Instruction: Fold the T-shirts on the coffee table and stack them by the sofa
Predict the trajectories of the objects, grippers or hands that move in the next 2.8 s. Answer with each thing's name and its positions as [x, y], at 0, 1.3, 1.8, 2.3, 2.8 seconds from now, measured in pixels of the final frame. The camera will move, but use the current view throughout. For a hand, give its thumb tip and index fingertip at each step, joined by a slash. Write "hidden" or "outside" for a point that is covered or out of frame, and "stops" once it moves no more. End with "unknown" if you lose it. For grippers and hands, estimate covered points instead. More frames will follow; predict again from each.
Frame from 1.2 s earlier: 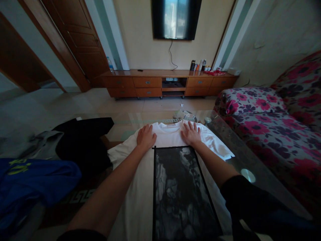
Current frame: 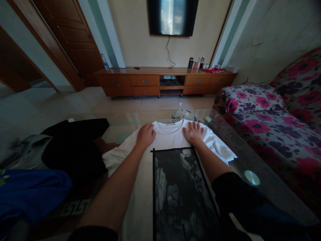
white T-shirt with black graphic print: [178, 181] [180, 188] [183, 199] [181, 187] [181, 189]
left hand: [153, 130]/[154, 125] [105, 175]/[103, 172] [110, 185]/[109, 180] [114, 176]/[112, 178] [116, 177]/[114, 177]
right hand: [185, 128]/[191, 123] [193, 168]/[194, 153] outside/[171, 204] outside/[167, 217] outside/[167, 219]

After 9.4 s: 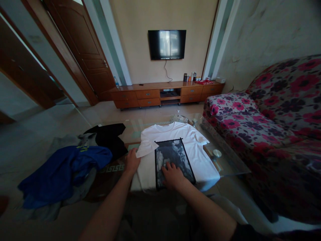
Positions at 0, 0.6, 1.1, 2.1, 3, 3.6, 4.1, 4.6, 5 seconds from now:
left hand: [139, 154]/[138, 150] [138, 158]/[138, 153] [133, 158]/[134, 156] [129, 157]/[132, 153] [138, 158]/[137, 149] [145, 160]/[147, 150] stops
right hand: [164, 182]/[163, 169] [162, 175]/[163, 167] [144, 138]/[145, 134] [139, 131]/[142, 128] [137, 138]/[140, 132] [191, 133]/[195, 132] [200, 133]/[200, 134] [196, 131]/[201, 126] [177, 140]/[173, 132]

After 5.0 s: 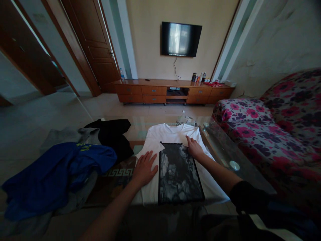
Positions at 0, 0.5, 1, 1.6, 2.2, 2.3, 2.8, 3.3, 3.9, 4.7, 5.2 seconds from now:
white T-shirt with black graphic print: [178, 163] [178, 163] [178, 163] [179, 163] [179, 163] [179, 163] [179, 163] [178, 164] [179, 166] [179, 167] [179, 171]
left hand: [156, 166]/[157, 155] [155, 166]/[157, 155] [156, 167]/[157, 155] [156, 167]/[157, 156] [156, 167]/[158, 154] [156, 167]/[158, 155] [148, 157]/[148, 146] [147, 157]/[145, 148] [129, 179]/[128, 183] [143, 232]/[141, 226] [128, 240]/[120, 240]
right hand: [191, 147]/[187, 137] [202, 150]/[199, 144] [202, 154]/[200, 145] [195, 139]/[198, 134] [189, 133]/[197, 129] [189, 132]/[196, 128] [190, 138]/[194, 132] [194, 145]/[195, 138] [226, 172]/[226, 173] [236, 223]/[232, 215] [243, 216]/[243, 212]

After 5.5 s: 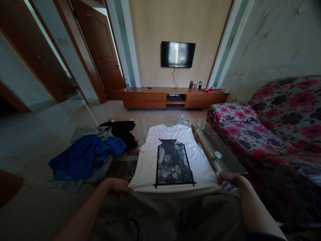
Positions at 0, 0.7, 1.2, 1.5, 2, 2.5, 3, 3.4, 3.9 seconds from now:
white T-shirt with black graphic print: [173, 158] [172, 158] [171, 153] [171, 154] [171, 152] [171, 148] stops
left hand: [134, 192]/[127, 196] [135, 157]/[142, 160] [148, 165]/[141, 152] [148, 171]/[150, 156] [138, 155]/[141, 150] [142, 155]/[142, 148] [141, 160]/[142, 152] [139, 158]/[141, 157] [137, 152]/[139, 151]
right hand: [220, 184]/[221, 183] [209, 153]/[205, 155] [198, 160]/[198, 147] [199, 166]/[200, 154] [206, 152]/[204, 148] [201, 158]/[200, 156] [204, 166]/[199, 161] [208, 172]/[200, 168] [203, 156]/[204, 156]

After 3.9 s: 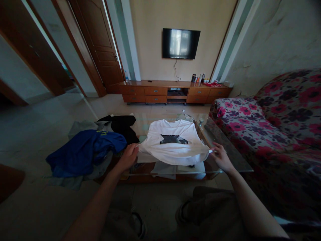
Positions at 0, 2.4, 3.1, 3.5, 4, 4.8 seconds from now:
white T-shirt with black graphic print: [174, 145] [175, 159] [175, 158] [174, 150] stops
right hand: [209, 154]/[210, 153] [291, 213]/[280, 191] [242, 164]/[240, 165] [212, 137]/[212, 138] [207, 146]/[211, 142] [205, 150]/[206, 145]

